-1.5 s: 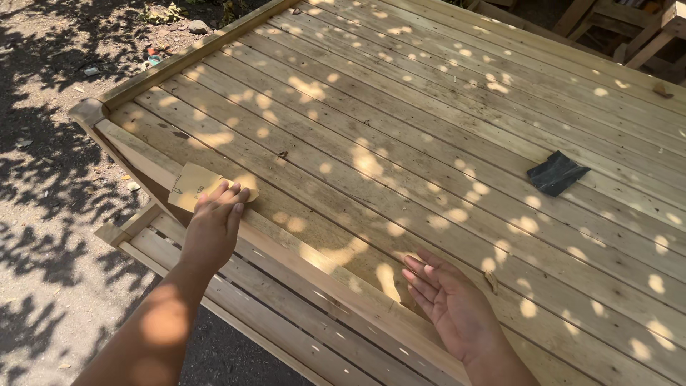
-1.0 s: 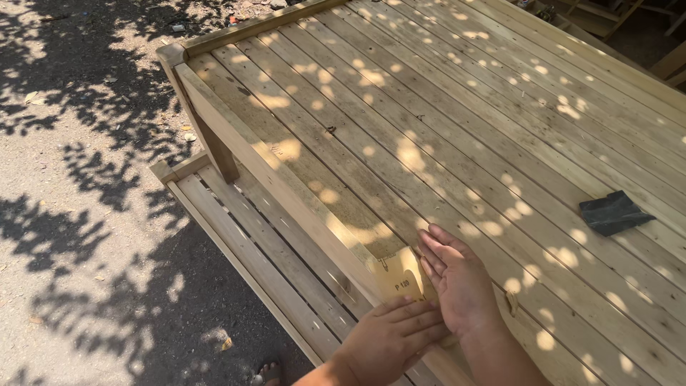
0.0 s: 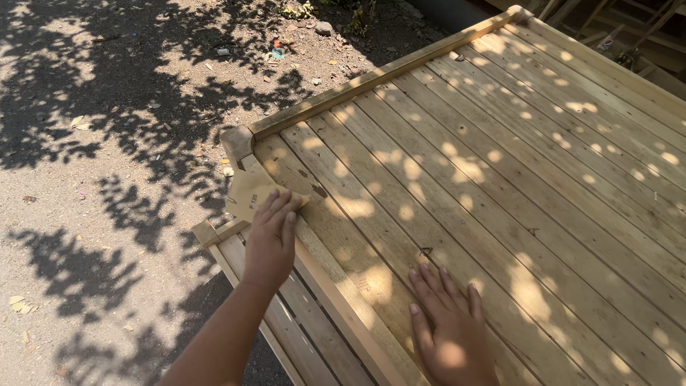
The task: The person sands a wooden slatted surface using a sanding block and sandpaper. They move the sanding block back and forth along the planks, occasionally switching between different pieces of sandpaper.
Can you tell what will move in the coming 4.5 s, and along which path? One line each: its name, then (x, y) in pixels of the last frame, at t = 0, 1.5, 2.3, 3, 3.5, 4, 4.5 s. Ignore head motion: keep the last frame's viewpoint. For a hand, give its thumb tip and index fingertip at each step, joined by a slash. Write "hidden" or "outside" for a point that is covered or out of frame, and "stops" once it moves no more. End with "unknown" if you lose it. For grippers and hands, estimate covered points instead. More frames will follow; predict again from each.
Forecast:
tan-backed sandpaper sheet: (258, 197) (275, 222) (402, 385) outside outside outside outside
left hand: (294, 212)/(300, 194) (314, 245)/(318, 232) outside outside outside outside outside
right hand: (416, 308)/(414, 267) (413, 309)/(412, 267) (497, 315)/(493, 280) outside outside outside outside

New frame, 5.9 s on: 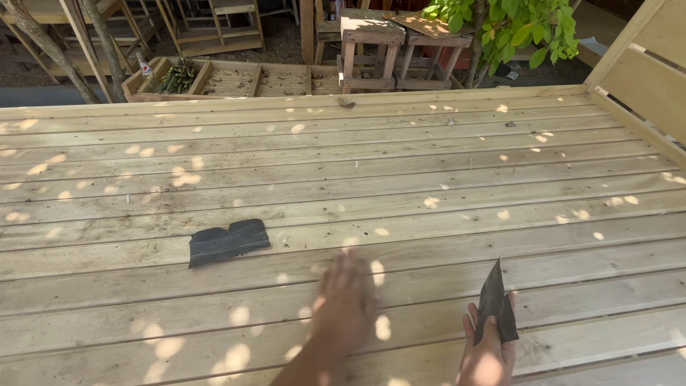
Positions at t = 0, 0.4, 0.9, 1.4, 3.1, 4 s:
tan-backed sandpaper sheet: (495, 305) (490, 277) (387, 247) (364, 335) (352, 285) (345, 286)
left hand: (374, 292)/(362, 254) (317, 284)/(311, 258) (141, 306)/(111, 292) (153, 306)/(122, 292) (146, 304)/(111, 297) (151, 306)/(119, 301)
right hand: (491, 320)/(507, 299) (482, 305)/(494, 271) (358, 265)/(369, 241) (341, 362)/(342, 324) (328, 311)/(336, 280) (320, 317)/(329, 284)

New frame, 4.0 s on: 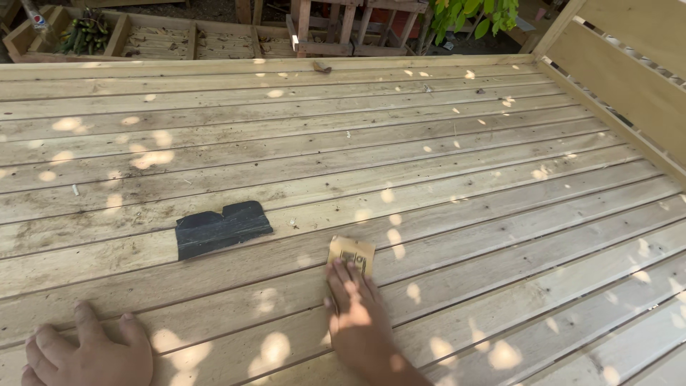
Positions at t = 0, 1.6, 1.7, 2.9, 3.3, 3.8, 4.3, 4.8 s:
tan-backed sandpaper sheet: (350, 261) (321, 221) (181, 256) (169, 236) (165, 259) (168, 255) (166, 258) (162, 252)
left hand: (123, 315)/(78, 315) (62, 336)/(13, 327) (72, 336)/(28, 326) (73, 339)/(29, 326) (75, 339)/(29, 325) (71, 341)/(26, 327) stops
right hand: (330, 296)/(333, 261) (289, 250)/(299, 223) (163, 305)/(168, 270) (148, 279)/(151, 245) (149, 303)/(147, 269) (153, 298)/(152, 263) (152, 302)/(150, 267) (147, 297)/(145, 263)

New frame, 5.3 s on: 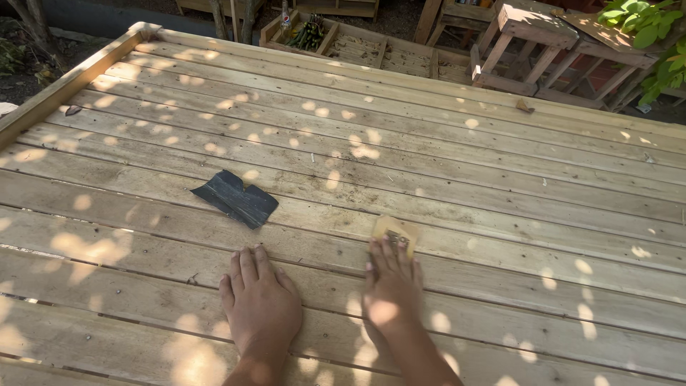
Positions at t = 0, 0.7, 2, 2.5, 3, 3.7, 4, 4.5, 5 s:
tan-backed sandpaper sheet: (393, 239) (423, 242) (577, 312) (355, 321) (340, 309) (331, 286) (320, 302) (303, 296) (293, 289)
left hand: (277, 270)/(253, 245) (270, 271)/(248, 247) (265, 267)/(243, 243) (273, 269)/(251, 243) (278, 271)/(256, 244) (269, 307)/(267, 261) (328, 369)/(336, 310) (327, 341)/(312, 297) (298, 332)/(285, 289)
right hand: (366, 261)/(372, 235) (398, 268)/(404, 244) (534, 334)/(540, 301) (340, 356)/(337, 319) (327, 347)/(322, 308) (337, 338)/(337, 317) (327, 365)/(325, 353) outside outside/(369, 355)

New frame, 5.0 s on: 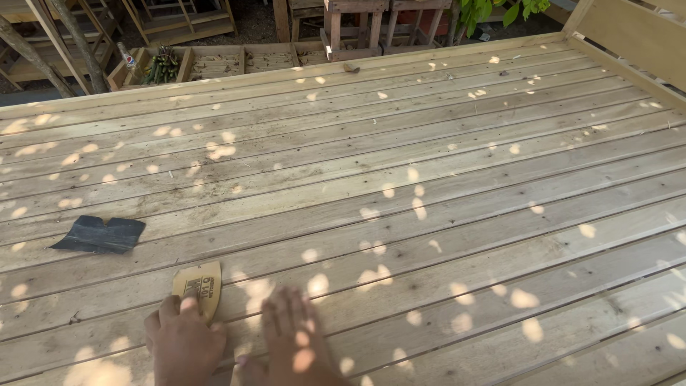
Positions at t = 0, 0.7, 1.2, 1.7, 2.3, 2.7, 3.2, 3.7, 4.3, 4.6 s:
tan-backed sandpaper sheet: (197, 289) (160, 299) (142, 290) (307, 296) (353, 305) (402, 235) (410, 243) (304, 279) (167, 318) (336, 266)
left hand: (215, 322)/(191, 293) (164, 310)/(155, 305) (147, 319)/(139, 294) (312, 324)/(310, 289) (357, 327)/(363, 294) (406, 267)/(406, 247) (422, 258)/(424, 236) (322, 292)/(319, 272) (211, 301)/(207, 287) (341, 279)/(341, 263)
right hand: (247, 347)/(266, 305) (258, 377)/(295, 332) (334, 299)/(375, 270) (408, 310)/(414, 289) (420, 265)/(425, 234) (427, 263)/(433, 237) (435, 257)/(444, 233) (433, 256)/(442, 232) (373, 273)/(378, 243) (380, 270)/(382, 242)

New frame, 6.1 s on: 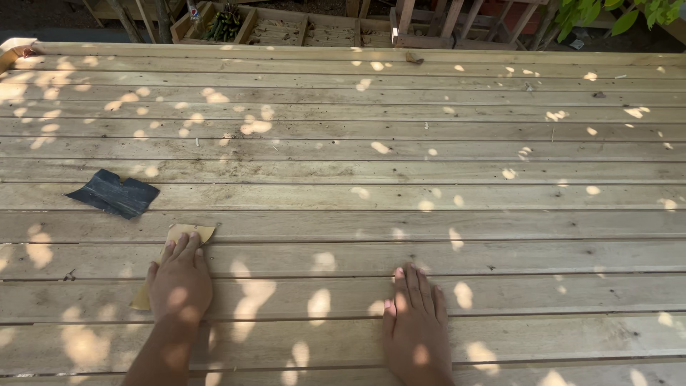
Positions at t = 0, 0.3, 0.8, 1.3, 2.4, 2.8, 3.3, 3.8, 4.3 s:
tan-backed sandpaper sheet: (179, 255) (398, 229) (278, 229) (228, 222) (403, 285) (337, 280) (197, 305) (394, 329) (431, 329)
left hand: (216, 247)/(213, 228) (409, 241)/(411, 223) (303, 226)/(301, 209) (256, 223)/(260, 209) (416, 309)/(421, 287) (321, 297)/(324, 296) (168, 329)/(196, 303) (386, 357)/(412, 343) (433, 361)/(458, 349)
right hand: (391, 303)/(401, 269) (393, 305)/(409, 271) (392, 305)/(409, 271) (396, 303)/(413, 267) (481, 341)/(511, 313) (465, 337)/(510, 317) outside outside outside

